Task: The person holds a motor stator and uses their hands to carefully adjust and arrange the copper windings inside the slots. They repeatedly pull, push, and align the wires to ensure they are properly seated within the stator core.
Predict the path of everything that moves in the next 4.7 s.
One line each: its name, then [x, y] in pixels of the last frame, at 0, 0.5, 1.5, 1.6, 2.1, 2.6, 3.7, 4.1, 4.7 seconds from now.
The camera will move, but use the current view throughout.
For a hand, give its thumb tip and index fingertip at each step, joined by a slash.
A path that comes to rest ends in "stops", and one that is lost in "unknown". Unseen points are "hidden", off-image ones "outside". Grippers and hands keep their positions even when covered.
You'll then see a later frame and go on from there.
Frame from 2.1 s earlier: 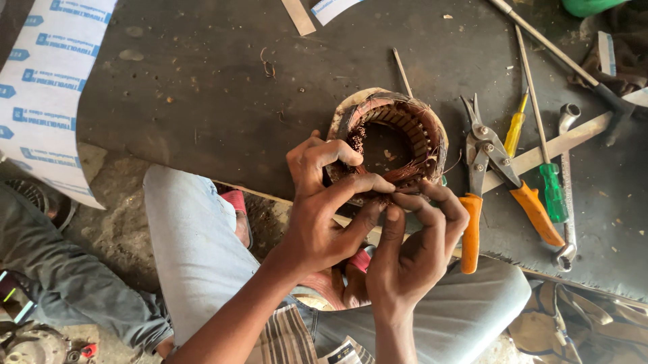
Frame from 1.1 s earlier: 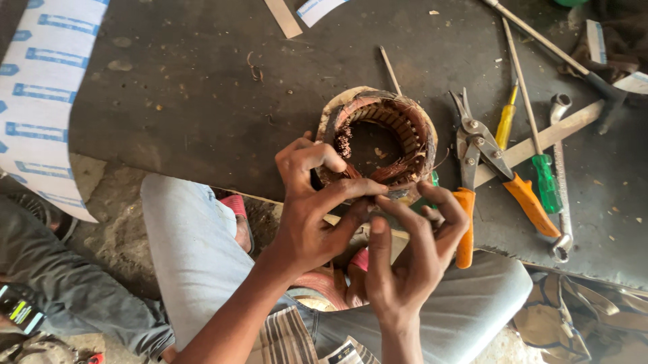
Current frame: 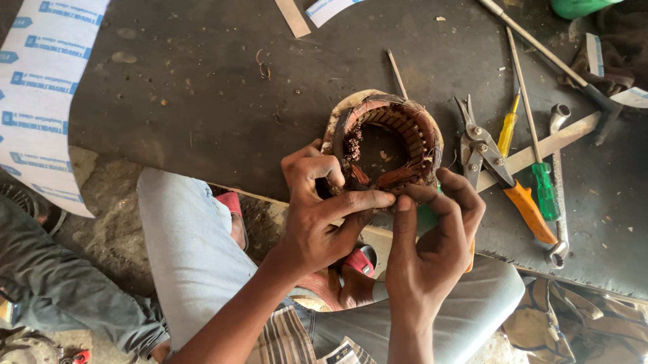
left hand: [372, 203]/[388, 196] [376, 206]/[385, 186] [377, 211]/[385, 198] [377, 210]/[384, 197] [377, 210]/[384, 196] [374, 207]/[383, 184] [373, 209]/[382, 190] [377, 206]/[377, 185] [373, 212]/[384, 197]
right hand: [402, 196]/[413, 186] [393, 202]/[397, 194] [408, 206]/[416, 182] [407, 211]/[415, 186] [400, 209]/[409, 197] [398, 200]/[403, 189] [395, 213]/[405, 194] [395, 204]/[405, 194] [400, 208]/[410, 191]

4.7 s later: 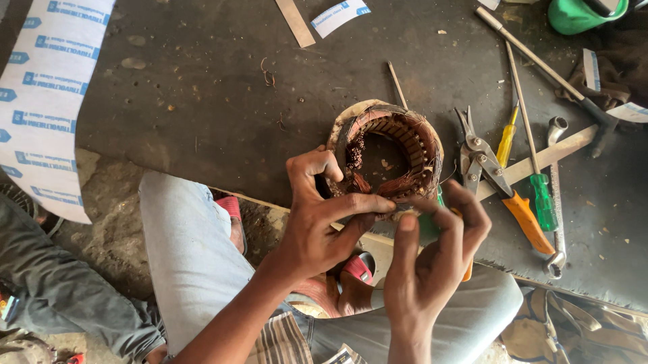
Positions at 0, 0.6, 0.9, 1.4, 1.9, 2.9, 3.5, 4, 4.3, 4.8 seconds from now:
right hand: [403, 213]/[413, 197] [406, 213]/[415, 191] [401, 207]/[412, 196] [398, 207]/[405, 204] [406, 208]/[419, 185] [401, 203]/[414, 195] [400, 202]/[415, 186] [400, 201]/[408, 200] [392, 206]/[394, 203] [406, 206]/[421, 183]

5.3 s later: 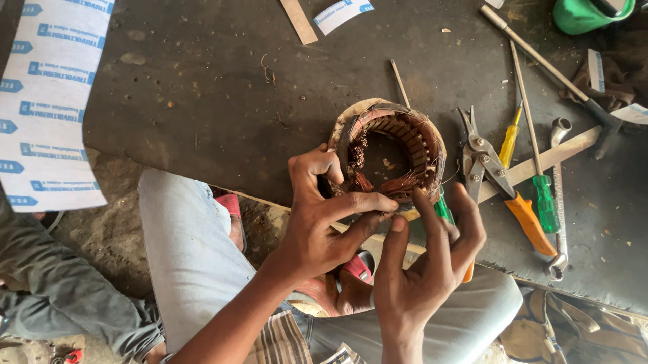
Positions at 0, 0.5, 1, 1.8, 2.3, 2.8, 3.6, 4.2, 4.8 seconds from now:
left hand: [383, 219]/[388, 203] [383, 221]/[389, 202] [384, 222]/[390, 201] [381, 219]/[389, 201] [383, 220]/[391, 200] [381, 222]/[389, 203] [397, 220]/[389, 192] stops
right hand: [402, 218]/[420, 192] [387, 226]/[418, 201] [397, 216]/[415, 198] [402, 209]/[421, 187] [394, 227]/[412, 203] [406, 220]/[426, 196] [399, 225]/[410, 204] [411, 214]/[417, 191] [404, 226]/[410, 205]

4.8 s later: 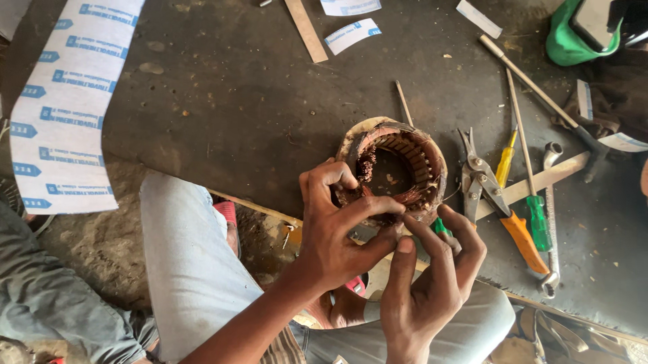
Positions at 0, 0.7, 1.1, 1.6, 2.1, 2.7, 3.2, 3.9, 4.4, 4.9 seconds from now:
right hand: [409, 237]/[415, 217] [417, 230]/[423, 210] [411, 236]/[416, 216] [421, 230]/[424, 204] [407, 240]/[414, 218] [415, 231]/[424, 206] [413, 235]/[421, 213] [405, 239]/[414, 218] [415, 229]/[428, 204] [414, 232]/[427, 209]

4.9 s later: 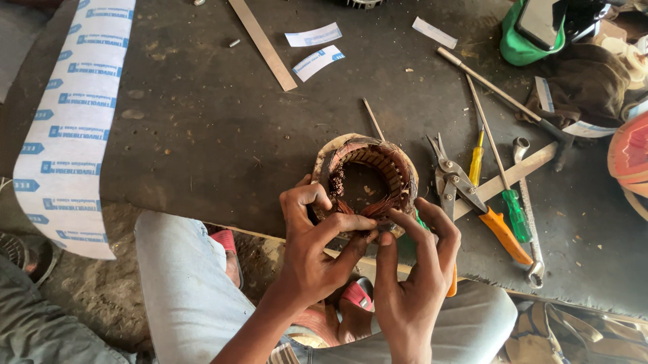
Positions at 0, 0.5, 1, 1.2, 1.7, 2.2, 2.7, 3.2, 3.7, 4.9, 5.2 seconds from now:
motor stator with copper windings: [366, 185] [364, 185] [363, 186] [363, 185] [363, 187] [364, 186] [363, 186] [363, 184] [362, 183] [363, 190] [356, 194]
left hand: [371, 239]/[369, 224] [370, 237]/[369, 222] [370, 238]/[367, 223] [370, 236]/[368, 223] [368, 236]/[369, 220] [367, 239]/[369, 222] [368, 238]/[370, 221] [369, 235]/[369, 209] [364, 237]/[368, 217] [366, 238]/[366, 223] [367, 227]/[359, 216]
right hand: [388, 235]/[396, 212] [386, 238]/[393, 217] [388, 232]/[397, 208] [388, 232]/[394, 213] [385, 223]/[392, 217] [384, 232]/[389, 223] [385, 231]/[392, 213] [379, 238]/[389, 221] [369, 252]/[374, 230] [382, 228]/[392, 228] [379, 213]/[408, 214]

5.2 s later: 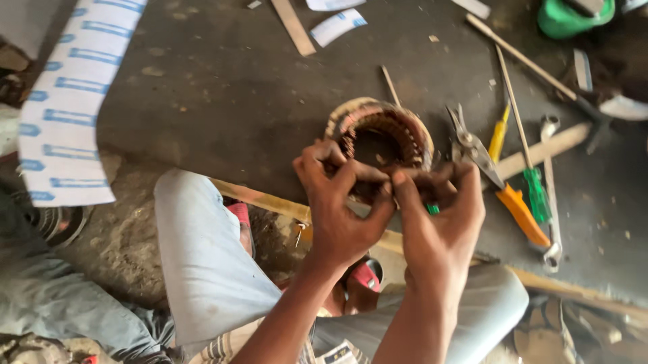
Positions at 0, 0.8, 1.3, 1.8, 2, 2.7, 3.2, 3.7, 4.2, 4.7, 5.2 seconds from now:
motor stator with copper windings: [378, 154] [387, 145] [388, 147] [392, 143] [392, 144] [390, 142] [390, 142] [389, 148] [385, 144] stops
left hand: [386, 189]/[378, 176] [392, 176]/[381, 173] [388, 176]/[379, 176] [397, 187]/[381, 183] [395, 193]/[382, 187] [392, 190]/[388, 172] [376, 198]/[384, 185] [384, 208]/[386, 196] [382, 204]/[385, 191] stops
right hand: [401, 175]/[432, 178] [420, 171]/[438, 173] [419, 171]/[437, 172] [431, 171]/[437, 155] [419, 177]/[423, 159] [399, 182]/[407, 176] [413, 181]/[418, 177] [403, 178]/[408, 164] [413, 186]/[420, 173] [403, 180]/[413, 163] [397, 187]/[409, 173]

